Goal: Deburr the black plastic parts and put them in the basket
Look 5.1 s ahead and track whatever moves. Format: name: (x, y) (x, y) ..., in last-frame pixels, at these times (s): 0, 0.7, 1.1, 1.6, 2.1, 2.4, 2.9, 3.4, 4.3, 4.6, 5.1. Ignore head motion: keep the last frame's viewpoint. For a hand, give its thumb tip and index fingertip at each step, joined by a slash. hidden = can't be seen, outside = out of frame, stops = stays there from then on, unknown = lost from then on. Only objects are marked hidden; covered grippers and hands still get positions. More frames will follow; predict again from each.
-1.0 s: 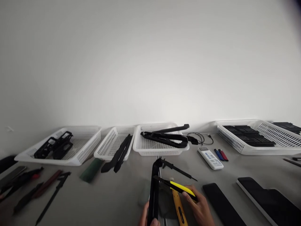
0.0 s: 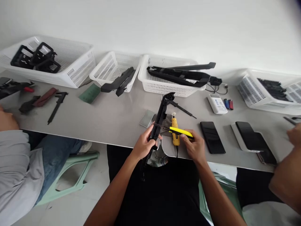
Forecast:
long black plastic part: (157, 127) (159, 122) (158, 124) (155, 125) (155, 124) (154, 124) (155, 123) (155, 121) stops
yellow utility knife: (179, 131) (184, 128) (176, 134) (178, 135) (179, 136) (174, 153) (174, 159) (171, 169) (173, 166) (173, 167) (176, 164)
left hand: (155, 140)/(157, 121) (158, 135)/(159, 124) (156, 132)/(154, 126) (143, 126)/(154, 119) (145, 125)/(154, 120) (141, 123)/(154, 120) stops
right hand: (181, 134)/(182, 133) (184, 131)/(184, 131) (179, 135)/(179, 134) (180, 138)/(179, 138) (183, 140)/(182, 140) (180, 158)/(175, 150) (181, 163)/(173, 154) (180, 172)/(169, 164) (177, 169)/(171, 165) (178, 170)/(172, 166) (178, 166)/(173, 161)

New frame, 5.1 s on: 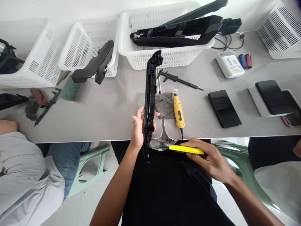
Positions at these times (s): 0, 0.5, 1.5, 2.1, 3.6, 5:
long black plastic part: (150, 105) (149, 107) (149, 115) (150, 113) (155, 114) (153, 118)
yellow utility knife: (182, 149) (181, 141) (182, 145) (185, 148) (190, 130) (196, 122)
left hand: (132, 115)/(149, 106) (131, 115)/(149, 105) (151, 120)/(142, 105) (156, 120)/(143, 105) (139, 115)/(154, 106) (150, 118)/(158, 117)
right hand: (186, 151)/(179, 147) (184, 144)/(179, 140) (183, 155)/(180, 147) (187, 155)/(183, 146) (191, 138)/(184, 133) (198, 125)/(192, 122)

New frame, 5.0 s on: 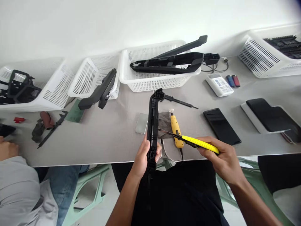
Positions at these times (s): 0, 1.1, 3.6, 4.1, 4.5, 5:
long black plastic part: (152, 139) (155, 139) hidden hidden hidden (150, 132)
yellow utility knife: (195, 143) (195, 130) (183, 131) (192, 121) (189, 126) (179, 133)
right hand: (198, 146)/(192, 142) (199, 131)/(193, 130) (190, 132)/(184, 127) (196, 122)/(190, 124) (194, 128)/(188, 124) (183, 137)/(177, 131)

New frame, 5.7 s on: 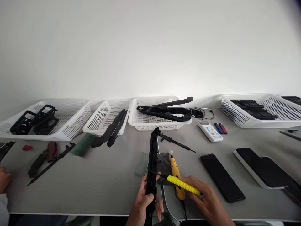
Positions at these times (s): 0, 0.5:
left hand: (152, 193)/(154, 171) (151, 188)/(157, 176)
right hand: (185, 186)/(179, 176) (189, 194)/(181, 183)

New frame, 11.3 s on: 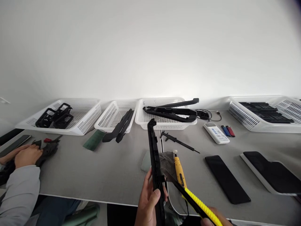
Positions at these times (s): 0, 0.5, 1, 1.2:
yellow utility knife: hidden (189, 184) (187, 171) (189, 168)
left hand: (157, 187)/(153, 167) (156, 182)/(156, 176) stops

